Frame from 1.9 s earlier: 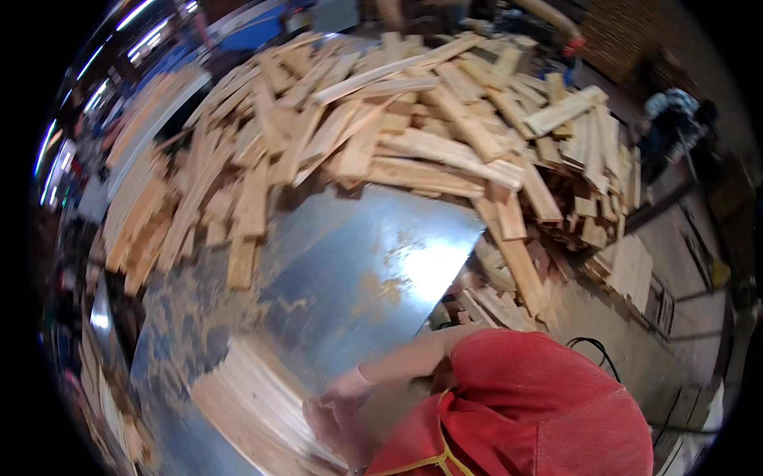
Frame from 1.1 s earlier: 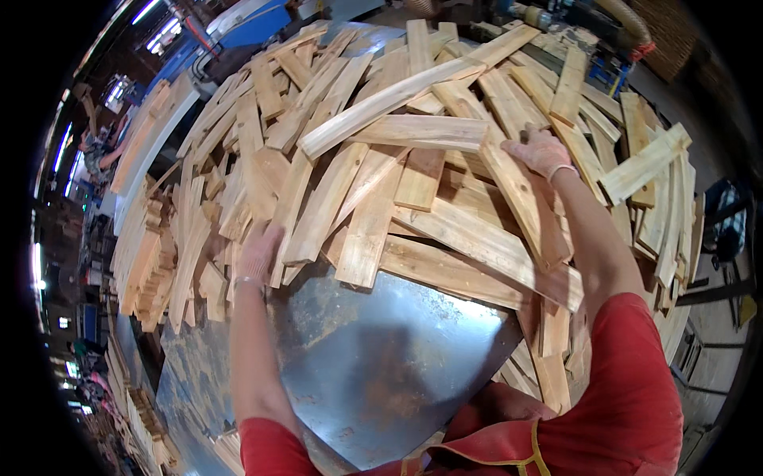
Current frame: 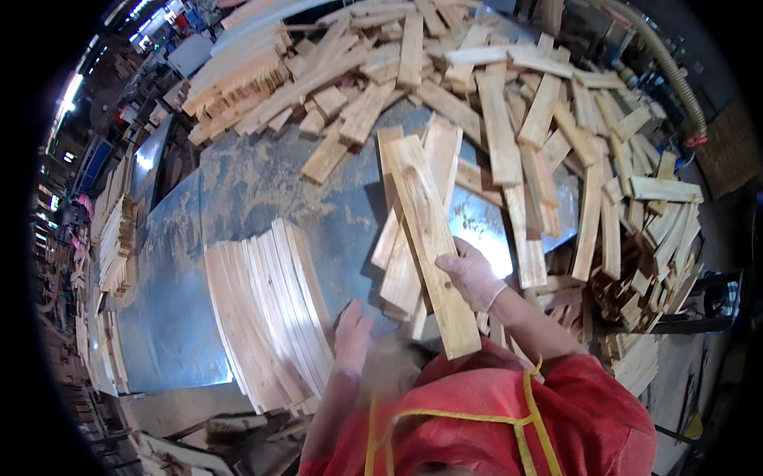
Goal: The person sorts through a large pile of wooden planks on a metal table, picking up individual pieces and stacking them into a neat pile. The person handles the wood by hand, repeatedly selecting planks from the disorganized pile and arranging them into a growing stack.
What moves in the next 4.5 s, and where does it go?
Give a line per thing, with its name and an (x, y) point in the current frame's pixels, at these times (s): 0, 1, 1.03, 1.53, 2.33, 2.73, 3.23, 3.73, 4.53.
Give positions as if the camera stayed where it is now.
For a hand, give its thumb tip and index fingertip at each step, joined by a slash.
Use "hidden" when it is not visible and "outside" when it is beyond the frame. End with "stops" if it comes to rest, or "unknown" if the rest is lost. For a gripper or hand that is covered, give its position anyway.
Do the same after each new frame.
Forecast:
knotty wooden plank: (435, 244) (432, 234) (429, 236) (363, 269) (345, 301) hidden hidden hidden hidden
tan wooden plank: (397, 178) (397, 178) (397, 178) (397, 178) (428, 220) (376, 280) (336, 309) (340, 311) (342, 274)
pale wooden plank: (429, 208) (385, 214) (375, 220) (348, 280) (337, 310) hidden hidden hidden hidden
left hand: (370, 315)/(363, 302) (400, 285)/(388, 266) (393, 289)/(389, 273) (382, 351)/(358, 335) (388, 409)/(394, 407) (372, 374)/(387, 370) (313, 344)/(336, 331) (318, 283)/(295, 276) (361, 325)/(329, 314)
right hand: (439, 264)/(438, 243) (434, 233)/(431, 219) (431, 234)/(427, 219) (370, 296)/(369, 284) (429, 224)/(426, 184) (382, 269)/(382, 248) (345, 318)/(350, 284) (342, 302)/(336, 278) (333, 63)/(334, 58)

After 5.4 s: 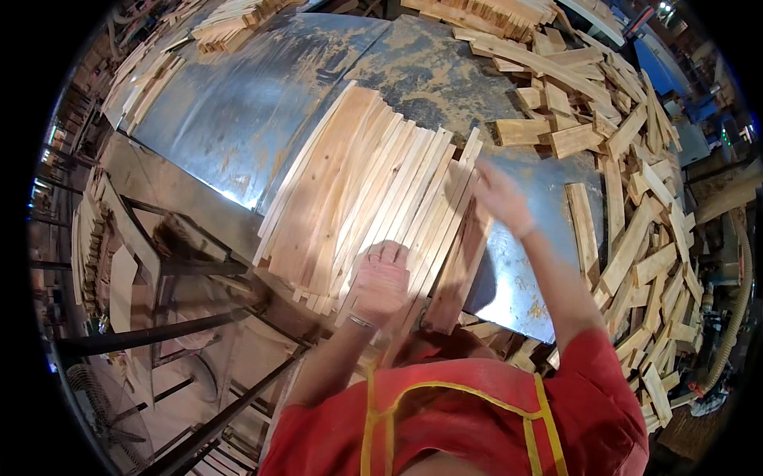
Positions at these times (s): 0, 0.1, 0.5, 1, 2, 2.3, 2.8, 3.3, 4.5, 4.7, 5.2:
wooden plank: (583, 232) (583, 232) (583, 232) (583, 232) (584, 238) (576, 249) (581, 222) hidden hidden hidden hidden
wooden plank: hidden hidden hidden hidden (637, 306) (637, 306) (637, 306) (627, 305) (478, 233) (492, 231) (492, 231)
pale wooden plank: (587, 326) (587, 326) (587, 326) (587, 326) (587, 326) (587, 326) (587, 326) (587, 326) (587, 326) (587, 326) (583, 262)
left hand: (405, 270)/(400, 248) (411, 267)/(404, 246) (400, 203)/(389, 188) (362, 222)/(358, 191) (495, 320)/(502, 285) (503, 330)/(507, 307) (455, 320)/(453, 306) (526, 345)/(522, 324) (449, 307)/(439, 270) (473, 311)/(465, 270) (513, 311)/(502, 289)
right hand: (473, 189)/(477, 166) (463, 146)/(468, 124) (503, 182)/(505, 173) (432, 287)/(458, 257) (569, 265)/(592, 247) (570, 246)/(572, 245) (546, 279)/(553, 264) (620, 306)/(607, 307) (444, 307)/(452, 277) (504, 271)/(508, 251) (586, 273)/(587, 256)

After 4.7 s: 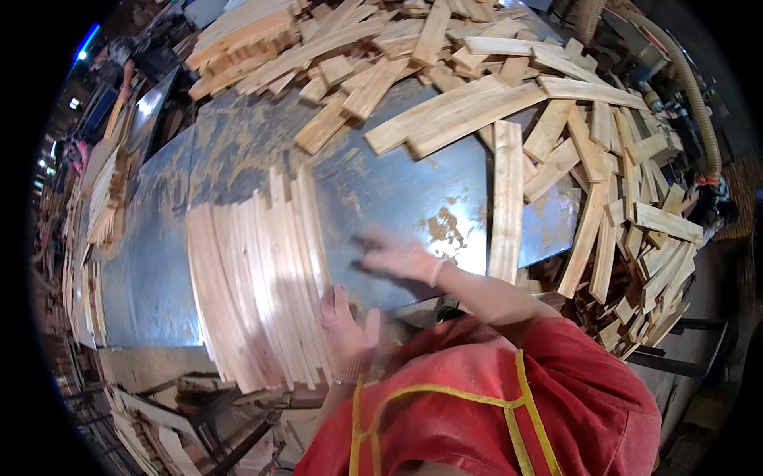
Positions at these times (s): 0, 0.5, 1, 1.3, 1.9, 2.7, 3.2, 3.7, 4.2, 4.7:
pale wooden plank: (505, 202) (453, 181) (356, 249) (317, 252) (309, 247) (318, 250) (310, 260) hidden hidden hidden
long wooden plank: (593, 93) (593, 93) (508, 131) (424, 209) (350, 262) hidden hidden hidden hidden hidden
pale wooden plank: (570, 67) (570, 67) (570, 67) (570, 67) (570, 67) (570, 67) (473, 79) (342, 239) (319, 265) hidden
wooden plank: hidden hidden hidden hidden (564, 113) (564, 113) (564, 113) (564, 113) (509, 130) (524, 224)
left hand: (375, 312)/(339, 287) (427, 278)/(407, 266) (377, 321)/(376, 310) (362, 336)/(353, 322) (361, 341)/(354, 328) (352, 354)/(334, 347) (340, 353)/(316, 348) (345, 281)/(324, 258) (329, 293)/(312, 263) (374, 291)/(361, 261)
right hand: (375, 259)/(374, 236) (462, 192)/(458, 172) (495, 155)/(480, 129) (394, 192)/(408, 184) (317, 208)/(334, 214) (359, 229)/(353, 221) (480, 128)/(486, 102) (363, 307)/(362, 299) (509, 141)/(529, 133) (524, 257)/(538, 233)

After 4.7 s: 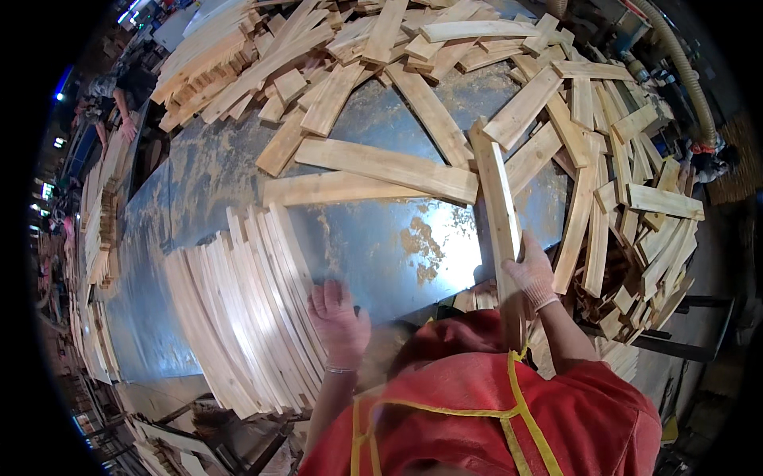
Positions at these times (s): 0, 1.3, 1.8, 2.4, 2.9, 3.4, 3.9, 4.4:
wooden plank: (387, 169) (347, 163) (397, 186) (357, 263) (343, 275) (341, 263) hidden hidden
yellowish wooden plank: (340, 188) (340, 188) (347, 202) (358, 310) hidden hidden hidden hidden
knotty wooden plank: (429, 113) (334, 233) (281, 273) (218, 332) stops
bundle of wooden planks: hidden (290, 314) (290, 314) (290, 314) (290, 314) (311, 301) (316, 294) (157, 217)
left hand: (353, 310)/(335, 283) (384, 305)/(343, 289) (324, 355)/(291, 339) (309, 420)/(283, 421) (299, 402)/(305, 394) (349, 398)/(357, 396) (303, 314)/(302, 311) (173, 284)/(150, 251)
right hand: (507, 259)/(521, 230) (388, 202)/(372, 162) (441, 223)/(419, 179) (367, 300)/(369, 248) (342, 268)/(354, 245) (337, 274)/(342, 254) (318, 269)/(338, 240) (204, 219)/(215, 129)

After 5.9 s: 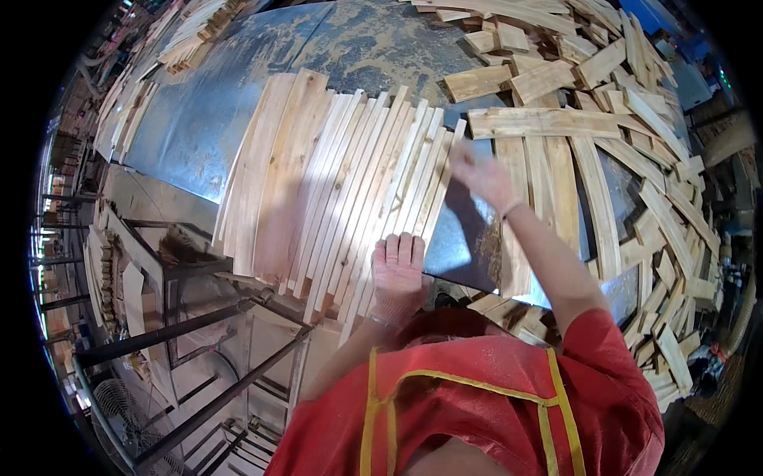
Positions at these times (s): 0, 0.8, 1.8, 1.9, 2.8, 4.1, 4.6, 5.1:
bundle of wooden planks: (387, 202) (387, 202) (392, 208) (392, 207) (316, 151) (263, 124) stops
wooden plank: hidden hidden hidden hidden (265, 155) (255, 134) (234, 137) (234, 137)
wooden plank: (513, 220) (513, 220) (513, 220) (513, 220) (513, 220) (513, 220) (513, 220) (468, 181)
left hand: (435, 278)/(417, 240) (375, 211)/(372, 207) (376, 265)/(365, 236) (377, 269)/(366, 237) (327, 243)/(314, 204) (237, 133)/(245, 117) (277, 193)/(282, 171) (406, 226)/(413, 206)
right hand: (446, 167)/(448, 150) (473, 196)/(474, 181) (411, 250)/(435, 214) (412, 249)/(435, 214) (332, 197)/(338, 197) (319, 143)/(305, 152) (433, 187)/(461, 173) (466, 188)/(477, 172)

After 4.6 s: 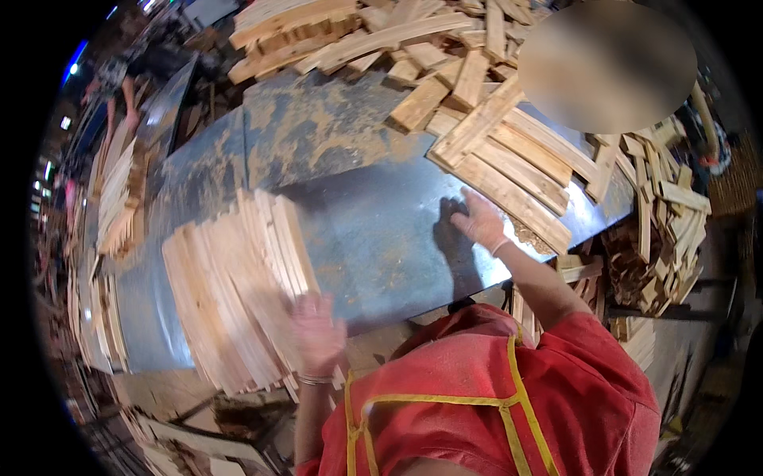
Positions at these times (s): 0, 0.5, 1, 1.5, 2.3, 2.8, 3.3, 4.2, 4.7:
wooden plank: (513, 202) (479, 201) (373, 253) (307, 271) (327, 289) hidden hidden hidden hidden
wooden plank: (479, 123) (479, 123) (474, 133) (356, 254) (338, 291) hidden hidden hidden hidden
wooden plank: (554, 143) (554, 143) (554, 143) (554, 143) (528, 139) (490, 164) (333, 248) (328, 285) hidden
knotty wooden plank: (522, 176) (522, 176) (522, 176) (522, 176) (522, 176) (442, 198) (447, 210) (396, 226) (352, 270)
yellowish wooden plank: (533, 155) (533, 155) (533, 155) (533, 155) (533, 155) (533, 155) (472, 192) (437, 205) (437, 205)
long wooden plank: hidden hidden hidden hidden (532, 100) (532, 100) (532, 100) (441, 176) (391, 267)
left hand: (334, 318)/(323, 296) (457, 268)/(446, 249) (386, 273)/(374, 265) (347, 323)/(320, 305) (413, 289)/(390, 262) (482, 216)/(474, 215) (349, 312)/(325, 298) (412, 280)/(379, 275) (388, 335)/(385, 339)
right hand: (453, 224)/(462, 199) (480, 207)/(473, 189) (479, 152)/(455, 123) (355, 241)/(356, 243) (529, 156)/(523, 123) (492, 143)/(468, 155) (466, 195)/(478, 170) (467, 184)/(457, 193) (408, 286)/(401, 288)

